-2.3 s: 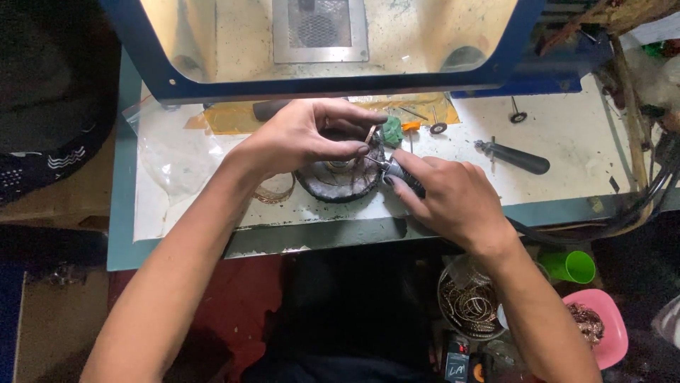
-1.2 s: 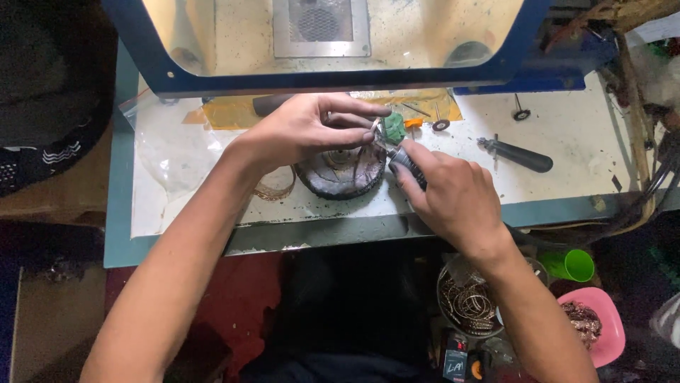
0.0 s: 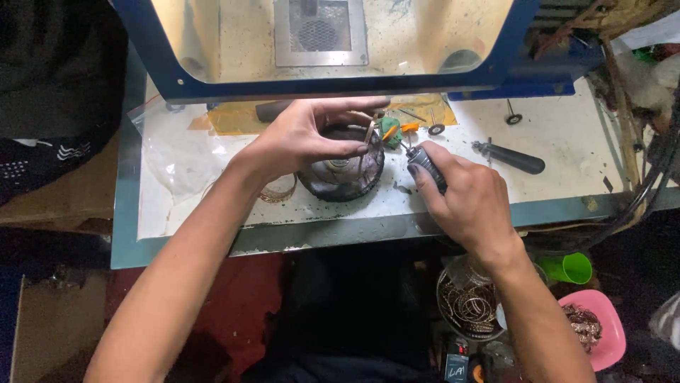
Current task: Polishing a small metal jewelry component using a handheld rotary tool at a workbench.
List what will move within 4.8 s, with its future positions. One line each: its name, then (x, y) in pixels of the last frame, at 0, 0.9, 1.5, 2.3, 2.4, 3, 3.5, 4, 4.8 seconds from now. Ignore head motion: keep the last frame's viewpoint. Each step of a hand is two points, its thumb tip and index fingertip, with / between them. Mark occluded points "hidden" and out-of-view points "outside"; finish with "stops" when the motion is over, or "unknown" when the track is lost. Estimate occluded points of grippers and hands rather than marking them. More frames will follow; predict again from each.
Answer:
gold bangle: (365, 147) (366, 151) (363, 154) (359, 152) (360, 153) (358, 160) (358, 161) (359, 154) (361, 154)
handheld rotary tool: (426, 167) (404, 172) (401, 173) (402, 174) (402, 174) (404, 180) (404, 178) (419, 166) (402, 173)
left hand: (368, 153)/(382, 101) (369, 150)/(379, 120) (365, 153)/(375, 122) (363, 155)/(371, 126) (364, 158)/(372, 129) (362, 170)/(373, 137) (361, 169)/(373, 137) (363, 165)/(375, 128) (367, 158)/(379, 128)
right hand: (420, 170)/(425, 148) (396, 173)/(396, 153) (396, 172)/(393, 154) (397, 176)/(392, 155) (398, 176)/(392, 156) (401, 179)/(388, 155) (400, 181)/(392, 157) (416, 167)/(413, 145) (396, 172)/(392, 155)

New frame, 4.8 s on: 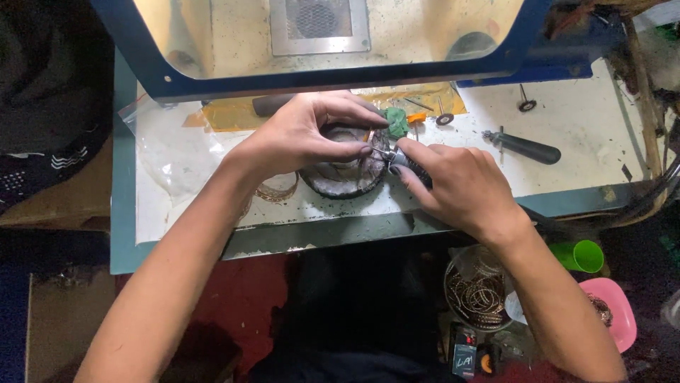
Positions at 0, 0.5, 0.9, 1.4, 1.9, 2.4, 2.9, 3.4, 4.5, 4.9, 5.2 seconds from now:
handheld rotary tool: (409, 168) (411, 175) (412, 170) (419, 161) (412, 163) (425, 163) (408, 166) (406, 174) (422, 163) (404, 169) (407, 168)
right hand: (403, 168)/(398, 149) (407, 176)/(393, 148) (405, 174)/(397, 148) (413, 162)/(411, 140) (405, 168)/(403, 142) (421, 165)/(420, 144) (400, 170)/(399, 152) (399, 176)/(392, 154) (414, 163)/(418, 145) (397, 172)/(398, 157) (400, 170)/(399, 153)

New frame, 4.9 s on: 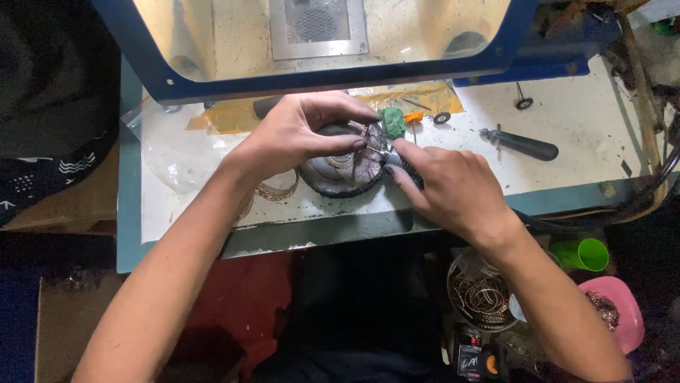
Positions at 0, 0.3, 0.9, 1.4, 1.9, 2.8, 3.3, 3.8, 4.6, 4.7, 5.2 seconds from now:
handheld rotary tool: (403, 167) (405, 165) (406, 175) (411, 167) (411, 165) (406, 175) (405, 175) (425, 162) (404, 176) (404, 175) (425, 163)
left hand: (367, 150)/(377, 115) (362, 158)/(370, 121) (362, 169)/(366, 135) (363, 175)/(371, 134) (366, 151)/(373, 132) (364, 170)/(375, 133) (364, 170)/(375, 133) (364, 164)/(376, 111) (361, 160)/(380, 105) (363, 166)/(380, 117) (367, 167)/(380, 115)
right hand: (395, 170)/(397, 155) (399, 167)/(397, 152) (399, 178)/(392, 157) (404, 171)/(403, 153) (404, 165)/(403, 150) (399, 176)/(391, 153) (401, 177)/(391, 154) (418, 164)/(418, 140) (397, 177)/(392, 159) (397, 180)/(387, 159) (419, 165)/(419, 144)

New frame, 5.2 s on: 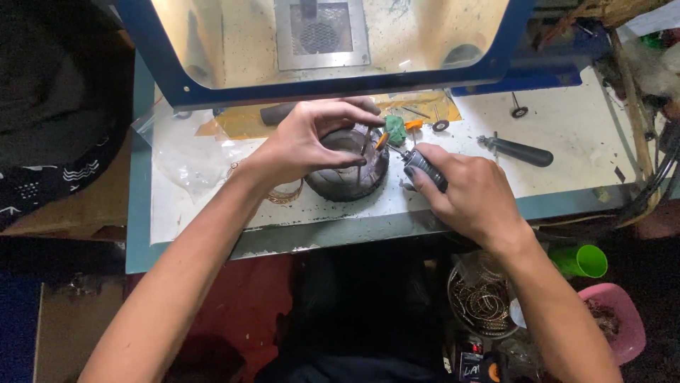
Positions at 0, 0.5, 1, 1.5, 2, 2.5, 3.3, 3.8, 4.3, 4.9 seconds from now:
gold bangle: (362, 153) (361, 152) (361, 155) (360, 157) (358, 164) (361, 159) (360, 160) (358, 167) (358, 157) (358, 154)
handheld rotary tool: (424, 169) (405, 173) (404, 172) (404, 175) (404, 180) (406, 176) (403, 179) (402, 184) (418, 171) (402, 178)
left hand: (369, 172)/(381, 123) (369, 157)/(382, 118) (365, 158)/(374, 128) (365, 162)/(370, 133) (365, 175)/(370, 142) (366, 177)/(380, 132) (367, 167)/(380, 132) (362, 183)/(377, 143) (368, 176)/(382, 127) (361, 165)/(376, 117)
right hand: (418, 171)/(418, 151) (396, 176)/(397, 161) (396, 173)/(398, 159) (394, 177)/(395, 163) (396, 179)/(393, 164) (397, 178)/(396, 161) (397, 181)/(392, 164) (396, 187)/(388, 165) (413, 171)/(415, 156) (394, 183)/(393, 167)

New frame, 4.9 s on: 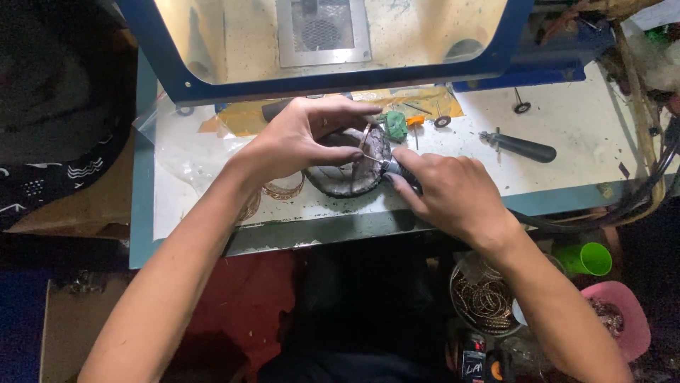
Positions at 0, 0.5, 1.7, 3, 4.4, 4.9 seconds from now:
gold bangle: (359, 149) (354, 169) (235, 208) stops
handheld rotary tool: (404, 173) (411, 175) (485, 184) (496, 179) hidden hidden
left hand: (362, 160)/(378, 111) (351, 181)/(358, 147) (250, 225)/(226, 153) (266, 218)/(249, 166) (187, 202)/(212, 173) (233, 208)/(236, 183)
right hand: (396, 178)/(395, 163) (400, 177)/(400, 162) (470, 185)/(470, 173) (490, 179)/(484, 166) (442, 248)/(442, 240) (432, 250)/(436, 227)

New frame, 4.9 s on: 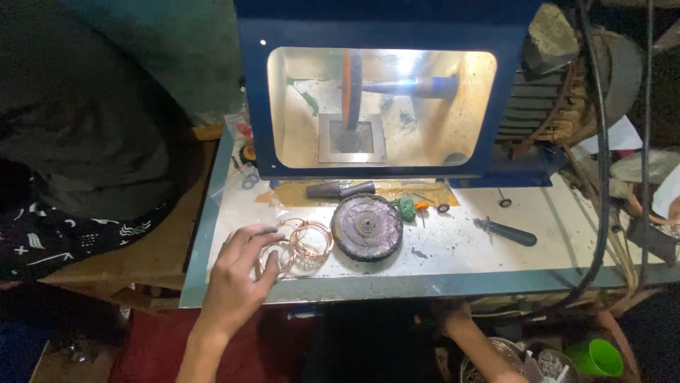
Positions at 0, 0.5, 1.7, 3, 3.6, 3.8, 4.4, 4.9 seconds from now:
green polishing compound lump: (407, 209) (407, 209) (407, 209) (407, 209) (407, 209) (407, 209) (456, 203) (495, 199)
pair of dark tapered spindles: (340, 190) (340, 190) (340, 190) hidden (513, 172) (515, 167) (537, 183) (537, 183)
left hand: (275, 257)/(280, 237) (289, 277)/(279, 237) (296, 269)/(286, 249) (292, 268)/(289, 242) stops
right hand: (437, 337)/(440, 314) (445, 326)/(440, 327) (446, 214)/(442, 187) (338, 178)/(332, 184) (513, 207)/(517, 177) (500, 203)/(508, 170) (449, 203)/(442, 191) (486, 206)/(495, 191)

